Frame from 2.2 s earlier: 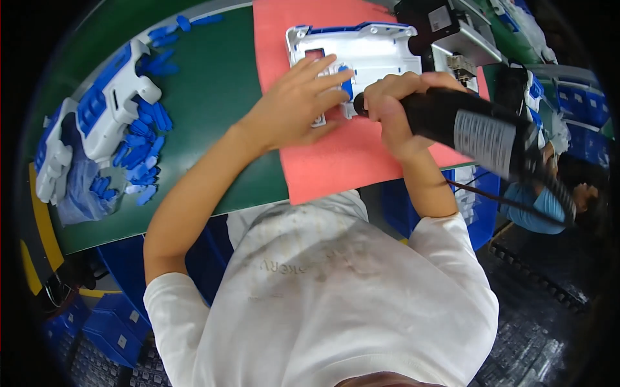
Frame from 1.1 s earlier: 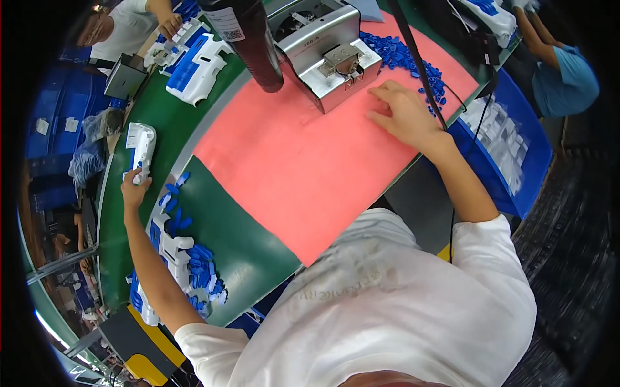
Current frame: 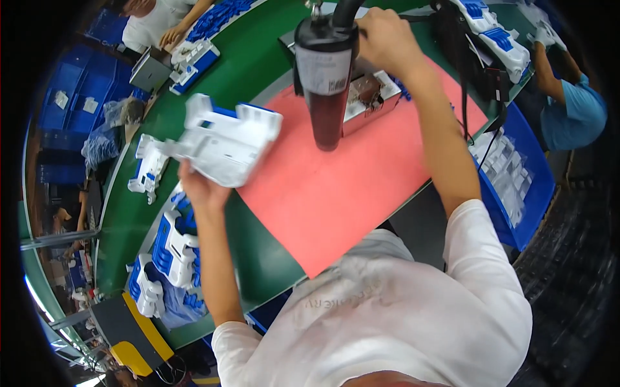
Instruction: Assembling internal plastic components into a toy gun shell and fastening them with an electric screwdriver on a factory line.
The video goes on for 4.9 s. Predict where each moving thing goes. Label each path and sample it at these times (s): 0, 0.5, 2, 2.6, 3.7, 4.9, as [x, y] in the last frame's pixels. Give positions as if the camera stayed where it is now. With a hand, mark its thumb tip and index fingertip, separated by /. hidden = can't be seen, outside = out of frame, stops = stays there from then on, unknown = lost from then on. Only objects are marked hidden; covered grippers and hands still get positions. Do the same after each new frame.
white and blue toy gun shell: [225, 143] [277, 169] [282, 169] [282, 169] [282, 169] [275, 174]
long blue plastic strip: hidden hidden hidden [238, 203] [262, 183] [274, 190]
small blue plastic button: hidden hidden [445, 136] [336, 138] [276, 187] hidden
left hand: [179, 156]/[199, 130] [262, 193]/[281, 183] [219, 254]/[214, 252] [243, 211]/[235, 206] [265, 197]/[261, 189] [272, 211]/[259, 192]
right hand: [366, 26]/[361, 16] [400, 130]/[402, 121] [440, 142]/[438, 132] [343, 145]/[334, 139] [276, 182]/[274, 178] [273, 185]/[269, 178]

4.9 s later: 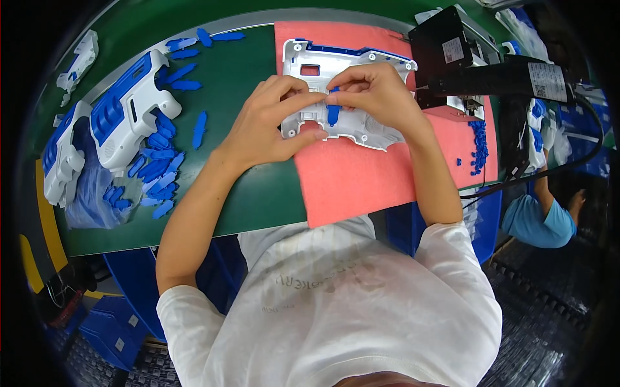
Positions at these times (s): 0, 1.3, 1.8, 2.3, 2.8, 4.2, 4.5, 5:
black electric screwdriver: [504, 80] [504, 80] [504, 80] [557, 154] [536, 121] [447, 44] [455, 52] [539, 119]
white and blue toy gun shell: [344, 92] [352, 94] [360, 86] [363, 91] [360, 93] [354, 96] [355, 94] [368, 90]
long blue plastic strip: [333, 106] [339, 106] [346, 104] [347, 109] [346, 111] [358, 108] [358, 108] [351, 110]
left hand: [315, 128]/[321, 97] [325, 142]/[339, 118] [334, 135]/[348, 111] [334, 140]/[347, 117] [331, 141]/[346, 118] [348, 139]/[354, 118] [346, 138]/[355, 116] [336, 139]/[350, 115]
right hand: [332, 100]/[330, 90] [433, 318]/[437, 160] [489, 100]/[536, 107] [551, 120]/[574, 124] [519, 96]/[544, 92] [390, 32]/[390, 45] [396, 38]/[405, 45] [524, 94]/[548, 100]

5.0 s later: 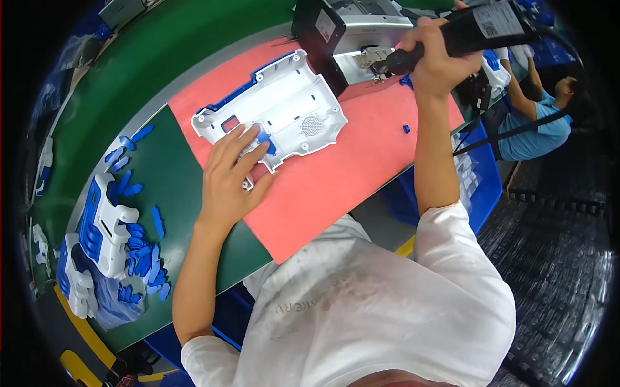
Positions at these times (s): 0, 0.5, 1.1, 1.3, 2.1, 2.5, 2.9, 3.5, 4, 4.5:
black electric screwdriver: [460, 37] [342, 47] [299, 67] [324, 58] [463, 39] [337, 46] [301, 50] [321, 63] [475, 41] [369, 67]
left hand: [267, 173]/[265, 148] [274, 170]/[264, 123] [276, 172]/[271, 132] [276, 172]/[269, 133] [269, 173]/[266, 134] [269, 174]/[263, 129] [270, 174]/[259, 134] [274, 172]/[264, 129] [275, 175]/[268, 142] [277, 172]/[275, 139]
right hand: [425, 20]/[460, 9] [271, 68]/[279, 80] [268, 115]/[302, 33] [259, 93]/[272, 44] [425, 23]/[461, 10] [265, 74]/[273, 80] [231, 91]/[254, 27] [245, 106]/[255, 59] [439, 20]/[471, 9] [287, 98]/[317, 27]

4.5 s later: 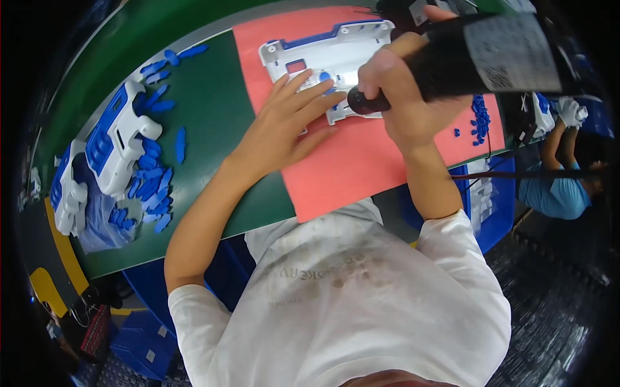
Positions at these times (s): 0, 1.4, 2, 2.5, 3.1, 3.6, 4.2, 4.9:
black electric screwdriver: [465, 62] [551, 140] [484, 80] [470, 43] stops
white and blue toy gun shell: [329, 72] [308, 32] [160, 14] [126, 40] stops
white and blue toy gun shell: hidden outside outside outside [256, 72] [315, 105] stops
long blue plastic strip: [180, 145] [180, 145] [180, 145] [180, 145] [180, 145] [180, 145] [196, 133] [298, 116]
small blue plastic button: [456, 133] [456, 133] [456, 133] [456, 133] [455, 131] [294, 93] [300, 124] hidden
left hand: [328, 129]/[338, 96] [284, 64]/[272, 67] [160, 38]/[150, 33] outside [197, 76]/[224, 63] [327, 140]/[341, 148] [199, 146]/[189, 139] [290, 161]/[296, 126]
right hand: [387, 54]/[437, 8] [586, 153]/[590, 131] [445, 72]/[471, 48] [459, 122]/[468, 108] [458, 131]/[451, 124] [300, 93]/[295, 86] [293, 105]/[284, 89] [306, 100]/[303, 94]

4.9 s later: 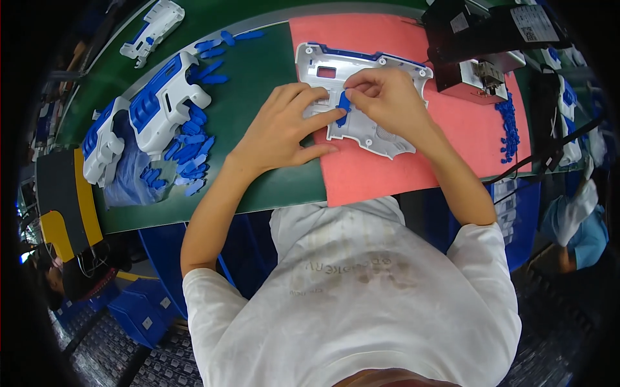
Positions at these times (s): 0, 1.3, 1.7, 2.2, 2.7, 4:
black electric screwdriver: [499, 34] [553, 90] [497, 44] [464, 30] [464, 35] [561, 114]
white and blue toy gun shell: [362, 97] [388, 77] [377, 80] [372, 82] [371, 83] [392, 78]
long blue plastic strip: [343, 107] [367, 98] [375, 96] [376, 92] [376, 93] [377, 100]
left hand: [330, 147]/[340, 115] [363, 126]/[367, 101] [373, 128]/[376, 101] [371, 128]/[375, 104] [372, 128]/[375, 105] [367, 126]/[377, 94]
right hand: [352, 94]/[349, 89] [526, 63]/[547, 55] [426, 22]/outside [394, 16]/outside [386, 22]/outside [532, 81]/[563, 60]

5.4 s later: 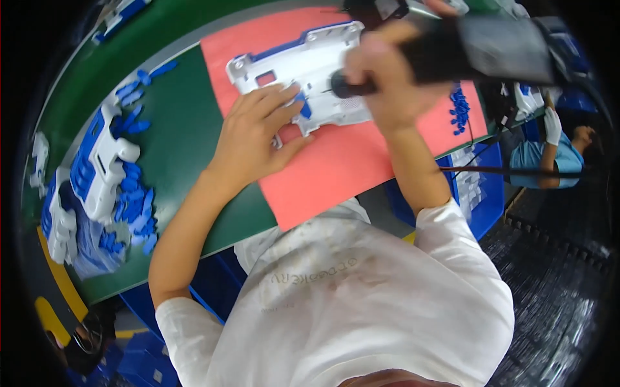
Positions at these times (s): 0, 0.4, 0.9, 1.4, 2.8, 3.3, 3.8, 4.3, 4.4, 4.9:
black electric screwdriver: [455, 56] [512, 57] [418, 26] [385, 29] [473, 67] [406, 63] [417, 100] [538, 145] [540, 134] [469, 57]
white and blue toy gun shell: [302, 79] [316, 78] [294, 85] [296, 87] [309, 81] [306, 83] [309, 78] [307, 49] [252, 19] [157, 7]
left hand: [299, 138]/[295, 107] [295, 138]/[300, 104] [300, 137]/[303, 87] [303, 136]/[300, 94] [304, 138]/[310, 98] [305, 139]/[315, 115] [304, 136]/[310, 110] [281, 96]/[271, 81] [211, 41]/[220, 47] [145, 40]/[138, 31]
right hand: [374, 41]/outside [486, 33]/[522, 29] [330, 31]/outside [305, 51]/outside [407, 53]/[475, 3] [324, 69]/[351, 56] [331, 94]/[371, 52] [555, 136]/[547, 128] [552, 124]/[561, 97] [414, 49]/[450, 22]

